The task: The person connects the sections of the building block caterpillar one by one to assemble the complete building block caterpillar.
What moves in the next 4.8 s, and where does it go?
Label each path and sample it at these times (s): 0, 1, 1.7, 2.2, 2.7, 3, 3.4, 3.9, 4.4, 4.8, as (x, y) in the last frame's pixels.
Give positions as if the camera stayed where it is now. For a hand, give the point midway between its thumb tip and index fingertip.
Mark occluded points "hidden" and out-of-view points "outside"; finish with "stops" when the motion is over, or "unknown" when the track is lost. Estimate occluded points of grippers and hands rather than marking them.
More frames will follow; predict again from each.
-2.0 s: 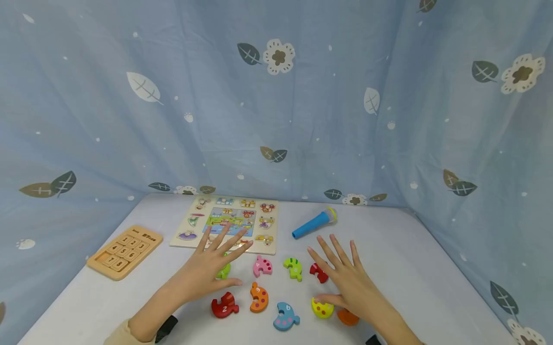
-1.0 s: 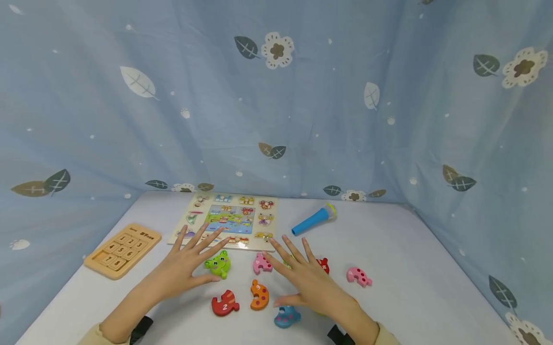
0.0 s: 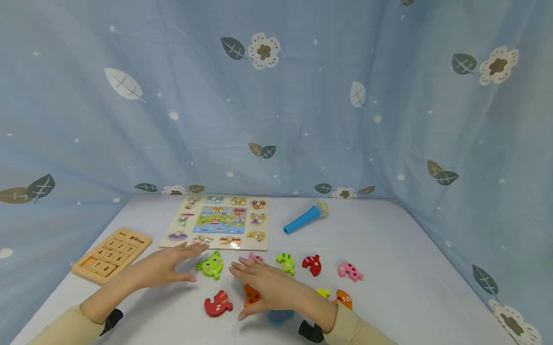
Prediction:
red caterpillar block number 2: (218, 305) (216, 305) (220, 298) (221, 291) (221, 285) stops
left hand: (198, 265) (208, 266) (208, 268) stops
right hand: (230, 295) (215, 308) (220, 301) (220, 293) (220, 286) stops

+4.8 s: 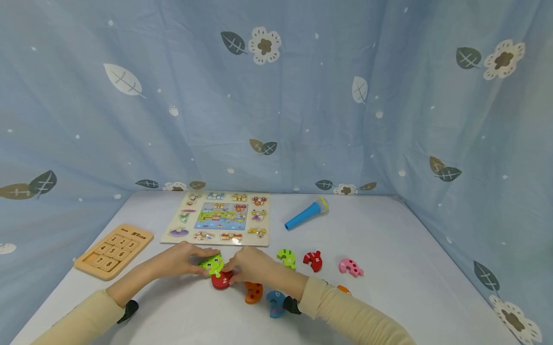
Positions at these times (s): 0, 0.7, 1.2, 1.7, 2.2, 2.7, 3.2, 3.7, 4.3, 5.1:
orange dotted caterpillar block: (254, 292) (254, 292) (254, 292) (254, 290) (253, 291) (249, 283) (242, 279) (239, 279) stops
right hand: (222, 282) (235, 276) (244, 289) (246, 295) (246, 294) (241, 286) (235, 283) stops

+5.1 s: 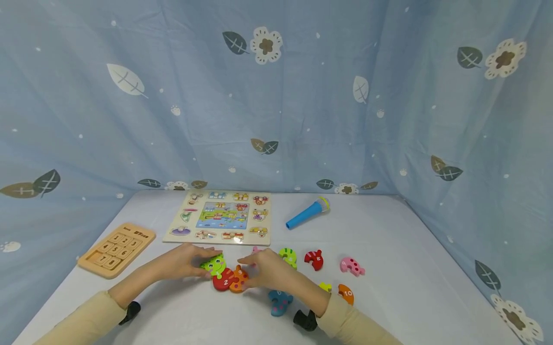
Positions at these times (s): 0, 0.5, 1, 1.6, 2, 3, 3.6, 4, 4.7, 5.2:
pink dotted caterpillar block: (255, 252) (255, 252) (255, 252) (255, 252) (259, 257) (259, 259) (254, 260) (249, 261) (242, 264) (242, 265)
right hand: (235, 279) (240, 278) (249, 269) (259, 259) (257, 262) (255, 263) (251, 263) (245, 264) (238, 268) (239, 269)

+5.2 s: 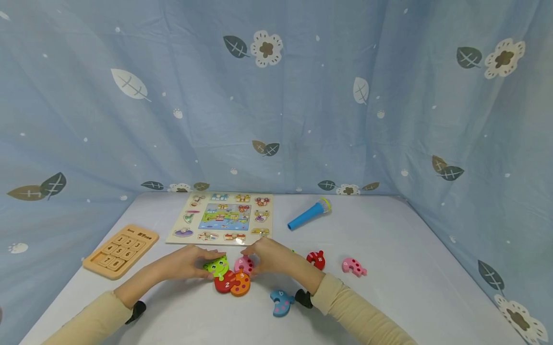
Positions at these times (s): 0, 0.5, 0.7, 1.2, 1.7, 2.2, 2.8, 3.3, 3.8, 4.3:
right hand: (241, 270) (243, 270) (243, 270) (243, 271) (244, 272) (253, 264) (265, 261) (277, 263) (286, 262) (289, 262)

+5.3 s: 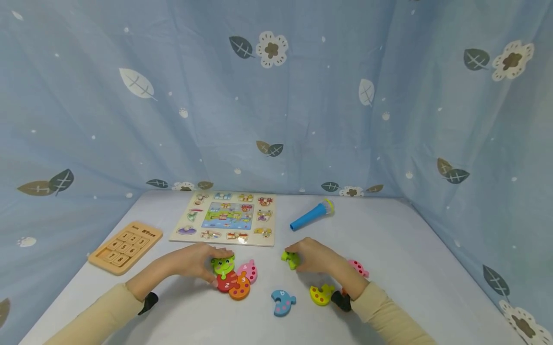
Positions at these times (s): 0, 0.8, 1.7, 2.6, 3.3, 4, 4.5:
green striped caterpillar block: (291, 259) (285, 257) (268, 257) (258, 259) stops
right hand: (289, 265) (281, 263) (263, 262) (252, 265) (252, 266) (251, 268) (256, 266)

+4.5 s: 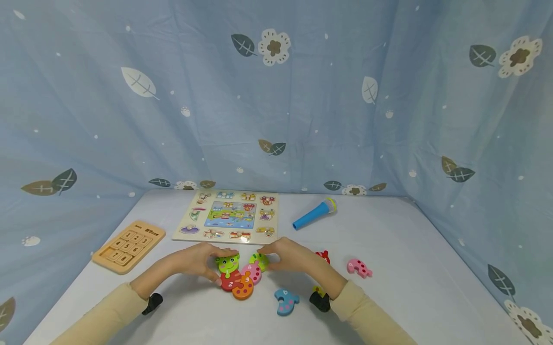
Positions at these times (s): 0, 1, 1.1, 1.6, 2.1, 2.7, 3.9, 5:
blue caterpillar block: (287, 302) (287, 302) (287, 302) (285, 301) (286, 301) (283, 285) (276, 268) (273, 267)
right hand: (259, 265) (279, 283) (280, 286) (283, 301) (279, 306) (276, 289) (271, 272) (267, 272)

